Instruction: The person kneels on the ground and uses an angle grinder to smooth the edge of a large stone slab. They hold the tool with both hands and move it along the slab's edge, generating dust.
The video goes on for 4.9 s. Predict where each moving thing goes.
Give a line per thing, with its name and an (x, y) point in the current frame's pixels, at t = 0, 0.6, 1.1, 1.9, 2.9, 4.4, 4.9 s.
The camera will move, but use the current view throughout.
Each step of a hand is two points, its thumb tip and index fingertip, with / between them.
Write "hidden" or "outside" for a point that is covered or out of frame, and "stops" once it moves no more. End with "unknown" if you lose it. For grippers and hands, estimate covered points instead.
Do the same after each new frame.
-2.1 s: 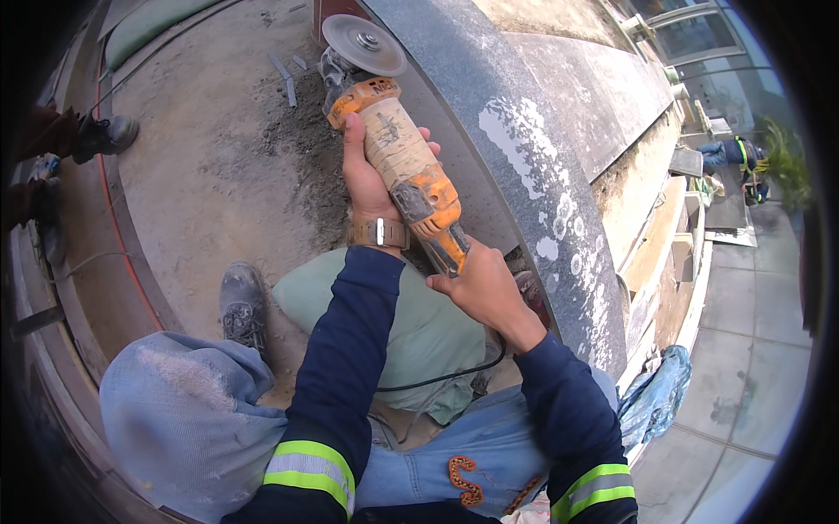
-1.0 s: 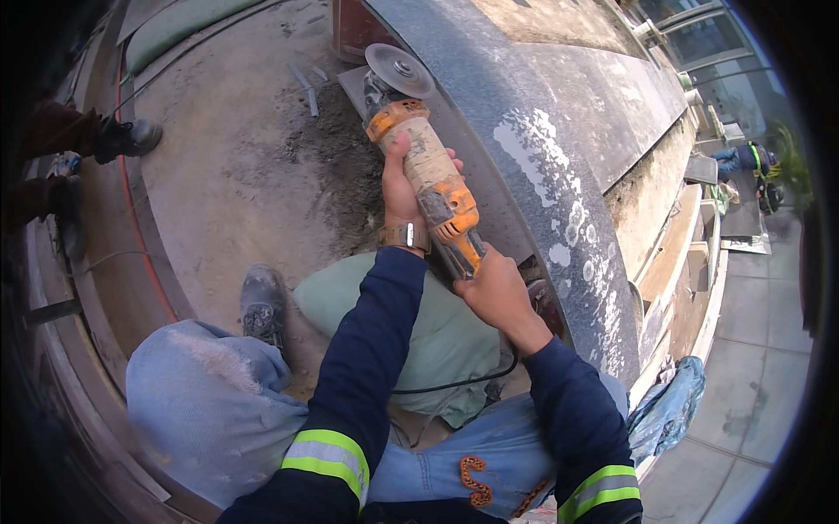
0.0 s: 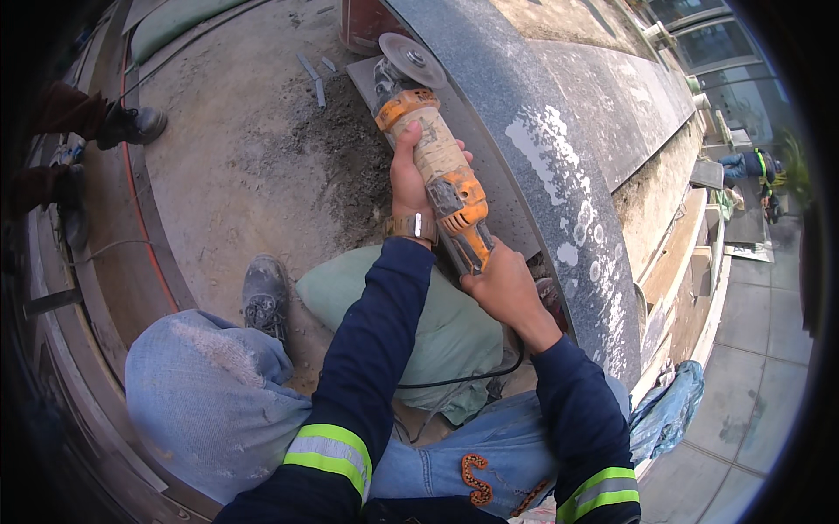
orange angle grinder: (434, 152) (437, 150) (436, 147) (431, 137) (427, 126) (423, 109) (428, 118)

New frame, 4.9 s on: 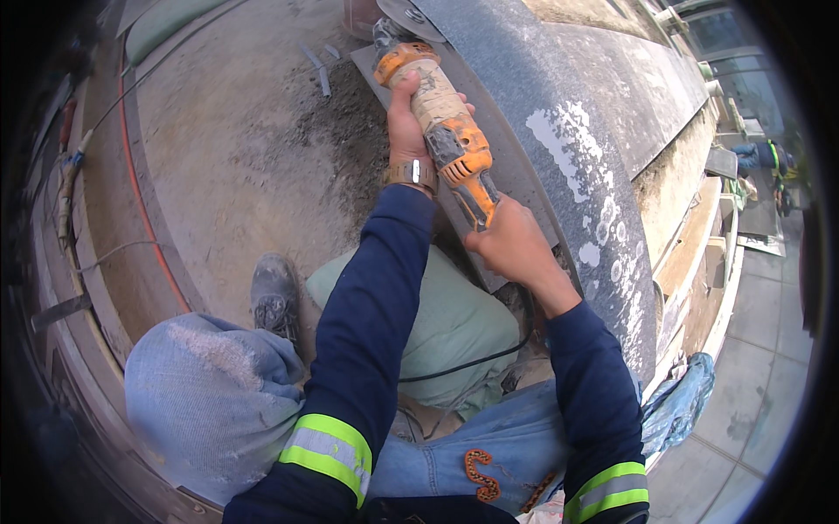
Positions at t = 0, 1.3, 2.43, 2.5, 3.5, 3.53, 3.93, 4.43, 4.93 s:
orange angle grinder: (439, 107) (446, 126) (435, 109) (434, 107) (445, 129) stops
left hand: (405, 73)/(442, 79) (414, 94)/(447, 97) (404, 72)/(440, 83) (403, 72)/(439, 81) (411, 90)/(446, 96) (411, 90)/(446, 96) (413, 92)/(448, 96) (412, 98)/(454, 108) (414, 95)/(450, 104)
right hand: (473, 237)/(486, 218) (484, 258)/(495, 236) (469, 238)/(483, 219) (468, 237)/(482, 218) (478, 257)/(490, 236) (478, 257)/(490, 237) (479, 259)/(493, 238) (483, 263)/(495, 239) (480, 263)/(494, 248)

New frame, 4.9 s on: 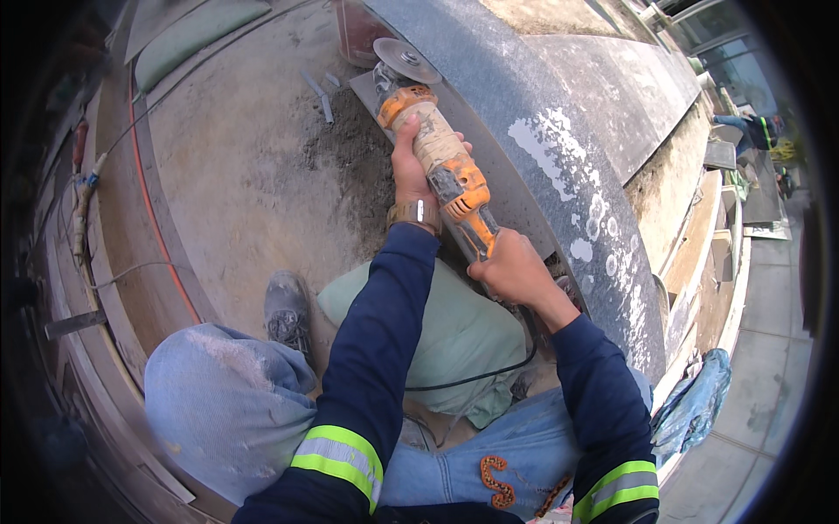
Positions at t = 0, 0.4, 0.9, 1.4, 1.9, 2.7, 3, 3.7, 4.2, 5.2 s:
orange angle grinder: (437, 145) (430, 139) (426, 130) (426, 128) (435, 136) (439, 144) (440, 145) (441, 144) (442, 150) (430, 133)
left hand: (406, 116)/(441, 122) (399, 107)/(435, 115) (397, 98)/(433, 107) (396, 97)/(429, 102) (403, 105)/(436, 111) (409, 114)/(442, 120) (409, 115)/(443, 119) (410, 114)/(444, 119) (411, 120)/(448, 127) (401, 101)/(435, 109)
right hand: (477, 267)/(491, 253) (470, 259)/(482, 248) (465, 250)/(480, 238) (465, 244)/(480, 238) (475, 255)/(488, 246) (483, 266)/(494, 257) (482, 268)/(494, 258) (483, 268)/(494, 256) (486, 273)/(496, 260) (471, 251)/(485, 244)

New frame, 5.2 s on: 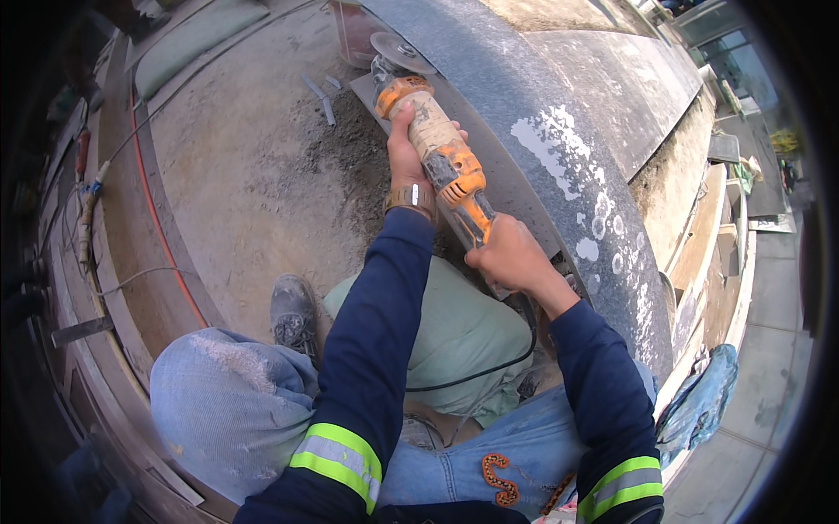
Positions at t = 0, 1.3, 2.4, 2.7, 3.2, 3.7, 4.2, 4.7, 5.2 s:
orange angle grinder: (431, 135) (437, 143) (444, 153) (445, 155) (447, 155) (445, 152) (446, 156) (448, 159) (443, 147)
left hand: (401, 104)/(436, 110) (404, 112)/(443, 121) (410, 122)/(446, 126) (411, 123)/(448, 128) (412, 125)/(452, 130) (412, 122)/(448, 125) (414, 125)/(451, 129) (414, 127)/(453, 133) (410, 116)/(444, 119)
right hand: (476, 253)/(490, 245) (480, 262)/(494, 247) (488, 274)/(500, 259) (487, 277)/(498, 261) (490, 275)/(501, 259) (490, 271)/(502, 257) (492, 274)/(502, 260) (493, 278)/(504, 262) (488, 266)/(499, 252)

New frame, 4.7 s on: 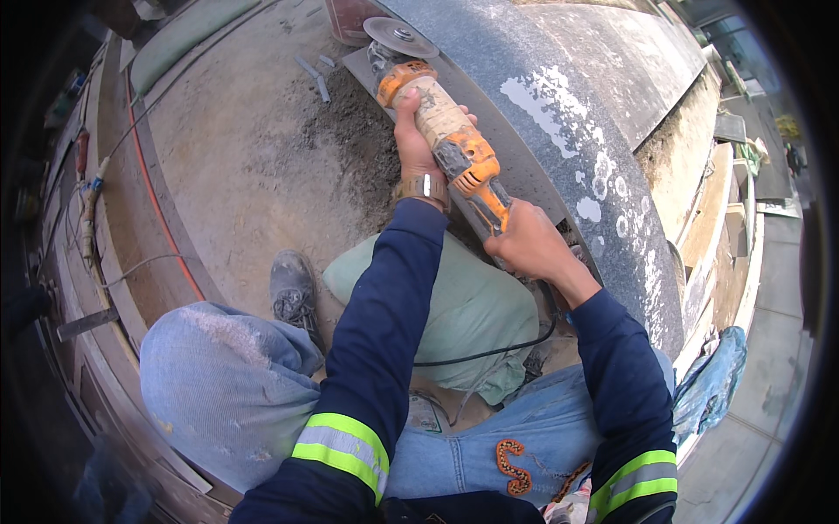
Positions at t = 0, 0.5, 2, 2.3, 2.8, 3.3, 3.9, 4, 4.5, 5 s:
orange angle grinder: (440, 122) (435, 110) (433, 108) (439, 113) (442, 119) (444, 123) (447, 124) (447, 123) (442, 117) (433, 105)
left hand: (404, 91)/(446, 98) (399, 81)/(436, 84) (390, 80)/(434, 81) (396, 86)/(439, 89) (399, 90)/(440, 92) (401, 94)/(443, 95) (403, 96)/(445, 97) (402, 93)/(444, 95) (398, 87)/(438, 87) (393, 76)/(432, 80)

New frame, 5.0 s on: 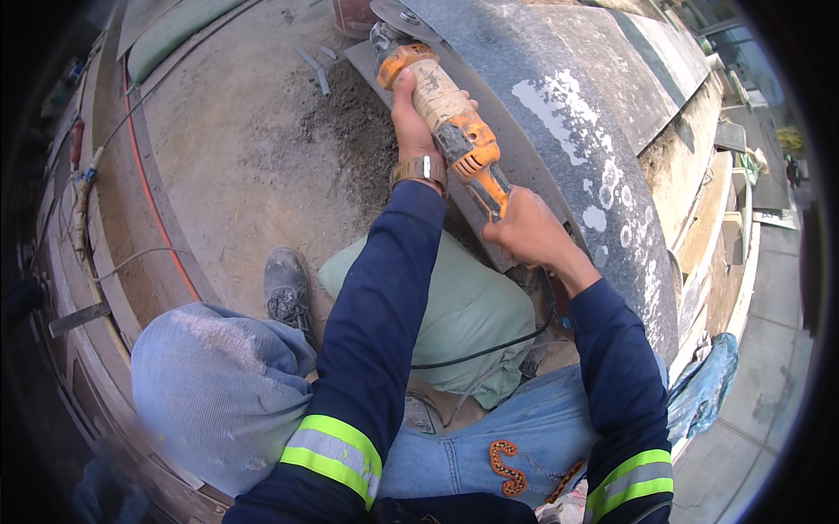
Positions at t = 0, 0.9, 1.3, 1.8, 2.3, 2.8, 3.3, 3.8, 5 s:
orange angle grinder: (439, 103) (439, 105) (447, 114) (451, 121) (452, 124) (452, 128) (451, 125) (446, 118) (440, 103)
left hand: (398, 71)/(438, 77) (394, 75)/(436, 74) (400, 82)/(445, 84) (403, 88)/(448, 90) (405, 91)/(451, 94) (405, 96)/(452, 99) (406, 94)/(450, 99) (402, 87)/(444, 90) (396, 71)/(438, 76)
right hand: (491, 232)/(503, 218) (490, 233)/(504, 222) (498, 240)/(510, 233) (502, 248)/(510, 233) (505, 252)/(513, 240) (504, 254)/(509, 238) (501, 256)/(510, 245) (495, 248)/(508, 239) (487, 231)/(502, 233)

